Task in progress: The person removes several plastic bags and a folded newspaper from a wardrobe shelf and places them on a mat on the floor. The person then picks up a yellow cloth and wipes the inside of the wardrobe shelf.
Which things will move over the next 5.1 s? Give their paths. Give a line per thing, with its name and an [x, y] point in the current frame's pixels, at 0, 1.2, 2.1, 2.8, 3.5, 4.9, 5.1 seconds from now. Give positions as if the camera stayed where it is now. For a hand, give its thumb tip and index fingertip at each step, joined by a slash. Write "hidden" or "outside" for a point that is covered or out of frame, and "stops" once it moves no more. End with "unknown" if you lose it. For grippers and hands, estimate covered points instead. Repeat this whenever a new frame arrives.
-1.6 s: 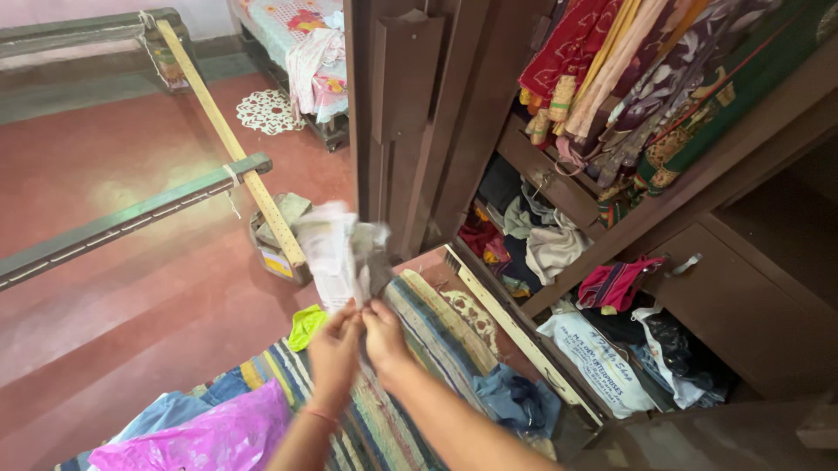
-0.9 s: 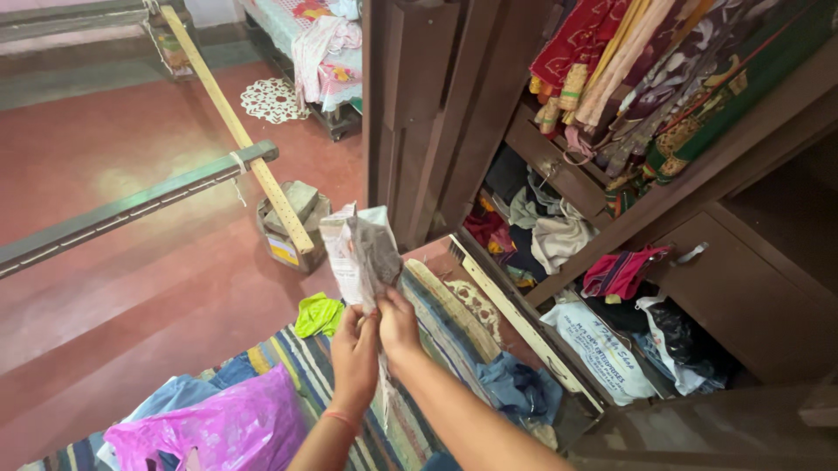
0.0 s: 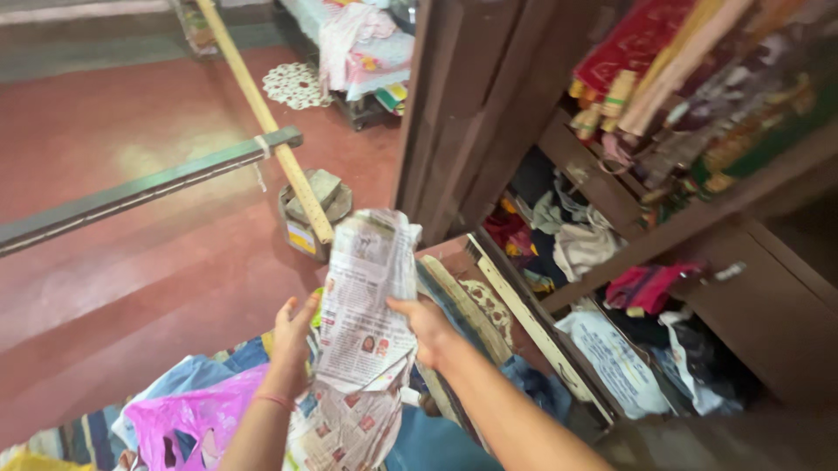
folded newspaper: [363, 334] [328, 195] [293, 293] [288, 311] [286, 261] [286, 261] hidden
yellow patterned cloth: [316, 306] [316, 306] [316, 306] [316, 306] [309, 280] [380, 79] [433, 99]
left hand: [311, 301]/[301, 302] [284, 261]/[281, 266] [262, 334]/[257, 339] [258, 332]/[236, 340] [305, 277]/[315, 277] [339, 111]/[358, 115] [396, 35]/[419, 24]
right hand: [389, 300]/[374, 295] [359, 223]/[357, 219] [323, 302]/[322, 298] [347, 303]/[342, 282] [310, 287]/[306, 286] [357, 75]/[347, 90] [407, 98]/[404, 98]

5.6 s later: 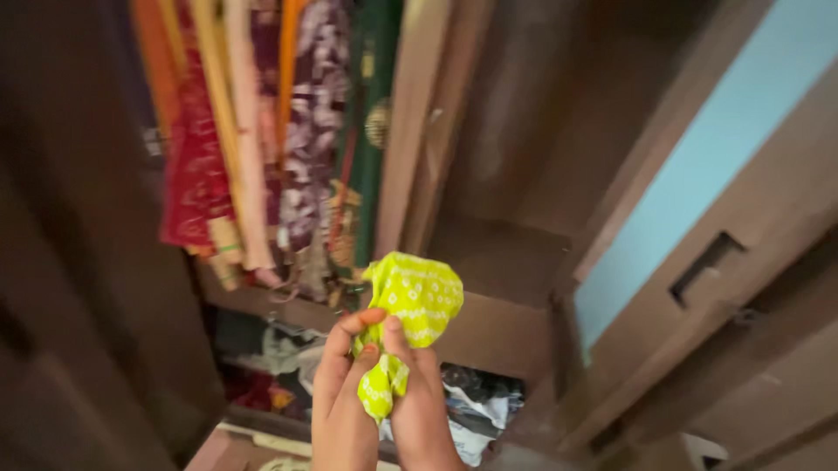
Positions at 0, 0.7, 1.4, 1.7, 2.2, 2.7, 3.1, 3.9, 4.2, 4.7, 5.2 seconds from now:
yellow patterned cloth: [409, 314] [487, 242] [461, 231] [461, 242] [460, 246] [475, 260] [499, 247] [503, 220] [483, 209] [456, 244] [464, 252]
left hand: [371, 347]/[378, 318] [466, 257]/[472, 233] [483, 250]/[480, 223] [478, 266]/[475, 250] [465, 276]/[468, 256] [485, 290]/[489, 262] [503, 277]/[510, 250] [508, 251]/[512, 228] [489, 238]/[481, 214] [452, 276]/[446, 253] [470, 278]/[458, 256]
right hand: [400, 326]/[371, 319] [478, 253]/[472, 253] [494, 246]/[520, 236] [473, 262]/[483, 259] [468, 257]/[477, 251] [486, 285]/[505, 278] [499, 270]/[518, 265] [491, 236]/[499, 234] [477, 227]/[482, 222] [450, 252]/[459, 245] [460, 261]/[475, 252]

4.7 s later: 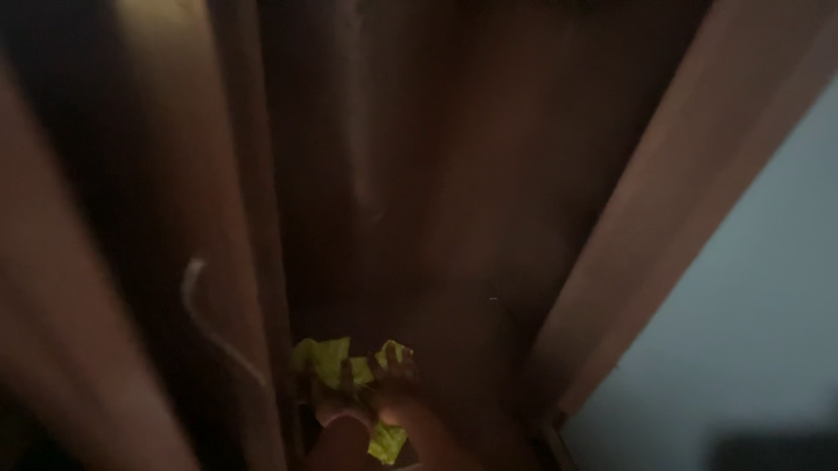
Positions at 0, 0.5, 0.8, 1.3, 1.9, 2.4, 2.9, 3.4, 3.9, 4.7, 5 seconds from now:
yellow patterned cloth: [356, 373] [375, 399] [374, 406] [379, 389] [378, 382] [319, 337] [281, 163] [292, 308] outside outside hidden
left hand: [364, 414]/[343, 373] [396, 434]/[364, 389] [398, 462]/[380, 394] [342, 430]/[346, 401] [308, 387]/[292, 363] [291, 389]/[295, 371] [326, 388]/[319, 380] [356, 341]/[342, 325] [316, 140]/outside outside unknown
right hand: [350, 397]/[360, 366] [372, 418]/[390, 380] [374, 440]/[395, 388] [321, 432]/[316, 379] [338, 408]/[344, 372] [326, 336]/[291, 338] [312, 75]/[234, 71] [315, 211]/[279, 202] outside outside unknown

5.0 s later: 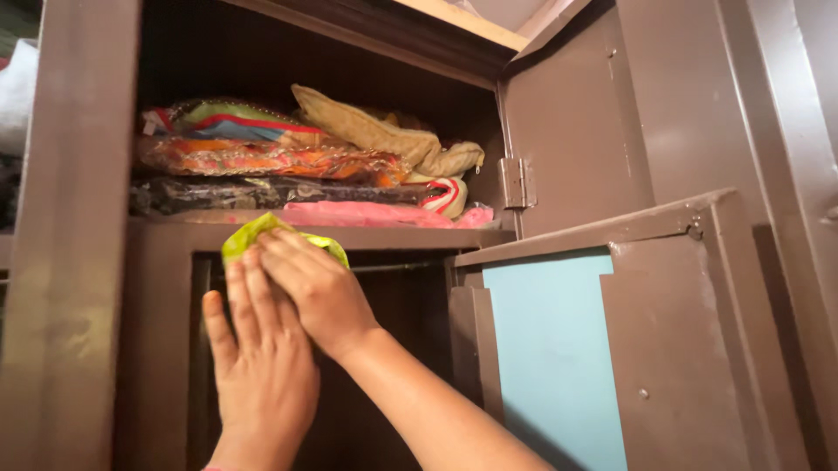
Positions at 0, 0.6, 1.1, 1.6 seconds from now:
yellow patterned cloth: [278, 241] [338, 386] [320, 368] [272, 278]
left hand: [282, 328]/[255, 266] [282, 332]/[261, 271] [293, 343]/[283, 348] [281, 290]/[237, 268]
right hand: [271, 275]/[256, 246] [311, 310]/[300, 307] [336, 277]/[332, 270] [309, 287]/[302, 272]

